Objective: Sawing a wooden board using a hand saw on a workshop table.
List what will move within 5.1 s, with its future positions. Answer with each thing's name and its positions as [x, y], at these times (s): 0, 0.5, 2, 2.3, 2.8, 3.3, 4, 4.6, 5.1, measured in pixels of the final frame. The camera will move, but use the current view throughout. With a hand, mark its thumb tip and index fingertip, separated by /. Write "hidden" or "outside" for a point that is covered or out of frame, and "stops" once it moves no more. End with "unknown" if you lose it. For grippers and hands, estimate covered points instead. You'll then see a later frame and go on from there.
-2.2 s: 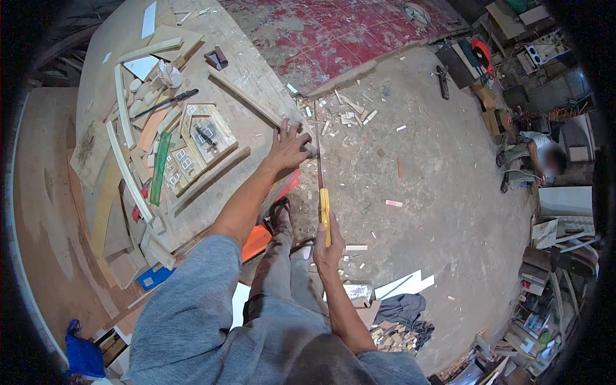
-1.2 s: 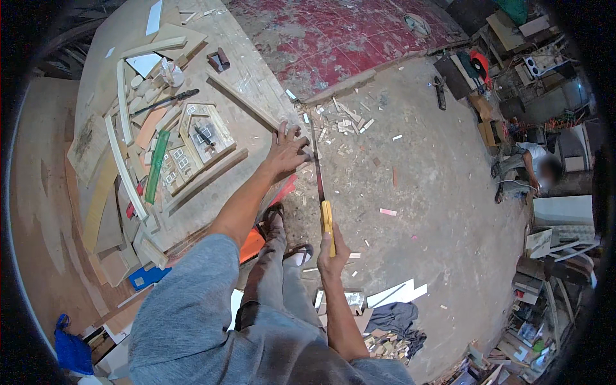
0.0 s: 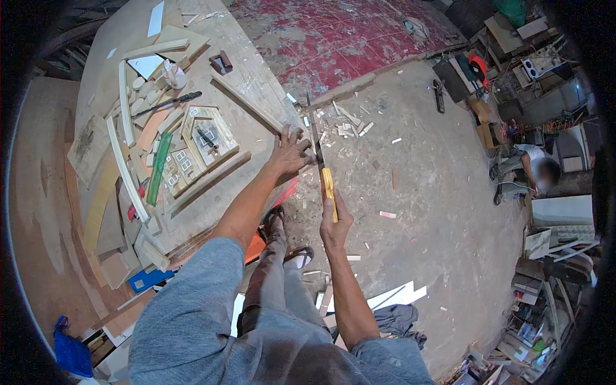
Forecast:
hand saw with yellow handle: [322, 166] [329, 238] [328, 200] [345, 245] [323, 155] [321, 173] [334, 206] [320, 160] [327, 239]
right hand: [330, 199]/[334, 190] [333, 279]/[340, 266] [335, 239]/[341, 226] [352, 286]/[357, 274] [330, 189]/[334, 179] [328, 207]/[333, 192] [341, 253]/[346, 239] [325, 195]/[331, 179] [330, 279]/[336, 265]

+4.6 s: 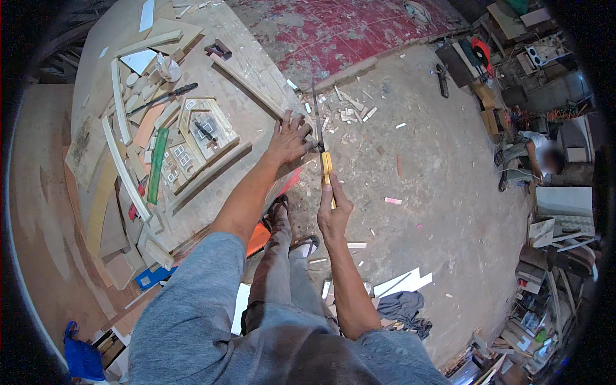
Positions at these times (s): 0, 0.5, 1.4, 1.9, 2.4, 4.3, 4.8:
hand saw with yellow handle: [322, 150] [332, 231] [334, 158] [330, 150] [331, 205] [333, 161] [333, 171]
left hand: [315, 145]/[307, 130] [315, 145]/[306, 134] [318, 144]/[311, 126] [319, 144]/[309, 127] [313, 143]/[304, 124] [318, 142]/[312, 126] [300, 112]/[275, 98]
right hand: [329, 186]/[334, 170] [337, 273]/[342, 257] [338, 203]/[349, 185] [337, 190]/[342, 175] [339, 246]/[342, 230] [340, 204]/[344, 187] [338, 213]/[342, 197]

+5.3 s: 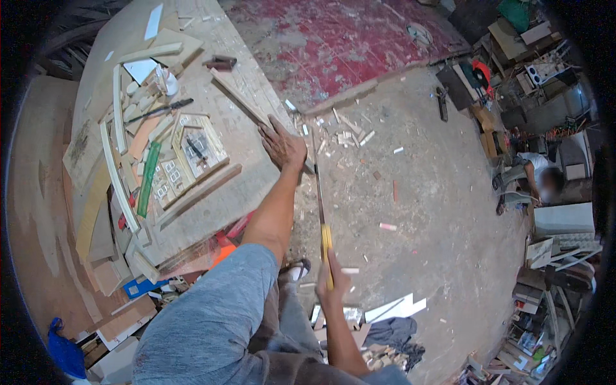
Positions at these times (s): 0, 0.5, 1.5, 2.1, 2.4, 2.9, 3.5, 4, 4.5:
hand saw with yellow handle: [322, 218] [324, 204] [321, 183] [323, 206] [322, 211] [320, 204] [323, 182] [319, 213] [319, 205]
right hand: [324, 260]/[332, 244] [330, 251]/[334, 236] [326, 238]/[329, 223] [324, 251]/[326, 237] [324, 257]/[329, 242] [320, 247]/[322, 236] [318, 231]/[323, 216] [319, 259]/[322, 246] [319, 249]/[322, 238]

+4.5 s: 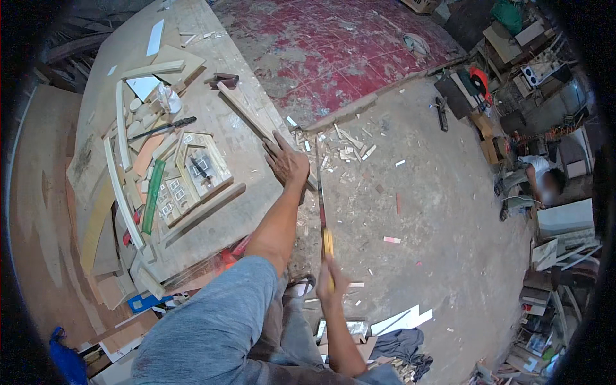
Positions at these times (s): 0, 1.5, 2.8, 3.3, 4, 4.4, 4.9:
hand saw with yellow handle: [323, 222] [329, 181] [332, 182] [336, 166] [335, 178] [344, 198] [336, 192]
long wooden board: [266, 133] [271, 133] [260, 137] [264, 141] [253, 141] stops
left hand: [295, 154]/[271, 135] [304, 147]/[280, 130] [292, 147]/[264, 137] [293, 147]/[265, 136] [288, 152]/[259, 142] stops
right hand: [324, 266]/[327, 254] [332, 210]/[335, 198] [341, 218]/[347, 199] [348, 193]/[348, 183] [355, 206]/[355, 192] [364, 233]/[363, 217] [351, 230]/[350, 219]

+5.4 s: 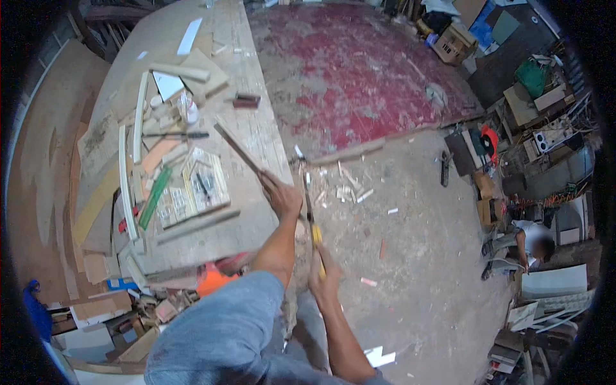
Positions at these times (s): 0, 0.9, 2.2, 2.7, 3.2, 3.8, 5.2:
hand saw with yellow handle: [313, 223] [315, 237] [315, 215] [305, 227] [309, 228] [310, 246] [309, 210]
long wooden board: [259, 173] [259, 167] [258, 165] [255, 168] [259, 164] [254, 163] [261, 160]
right hand: [317, 256]/[319, 246] [323, 271]/[325, 261] [323, 249]/[324, 242] [310, 256]/[313, 247] [309, 257]/[313, 249] [314, 275]/[316, 265] [311, 231]/[313, 225]

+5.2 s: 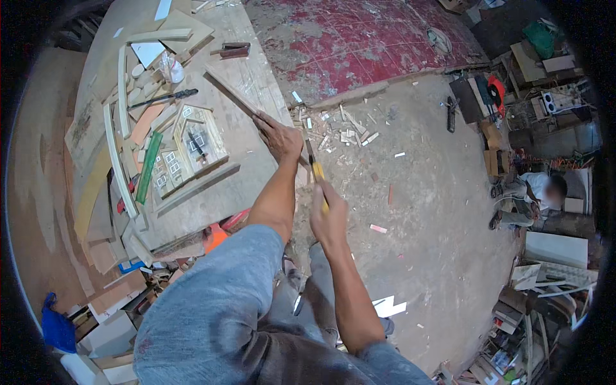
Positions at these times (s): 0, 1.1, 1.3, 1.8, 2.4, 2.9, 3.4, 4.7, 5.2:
hand saw with yellow handle: [314, 164] [322, 167] [328, 152] [328, 135] [329, 140] [335, 168] [363, 176] [209, 105] [209, 105]
long wooden board: [255, 115] [251, 123] [254, 120] [254, 120] [255, 120] [251, 121] [248, 121] [255, 79] [223, 100]
right hand: [317, 188]/[319, 180] [334, 201]/[337, 189] [340, 179]/[341, 172] [330, 171]/[331, 159] [330, 176]/[333, 163] [339, 211]/[345, 193] [381, 213]/[387, 196] [244, 89]/[253, 90] [215, 96]/[222, 89]

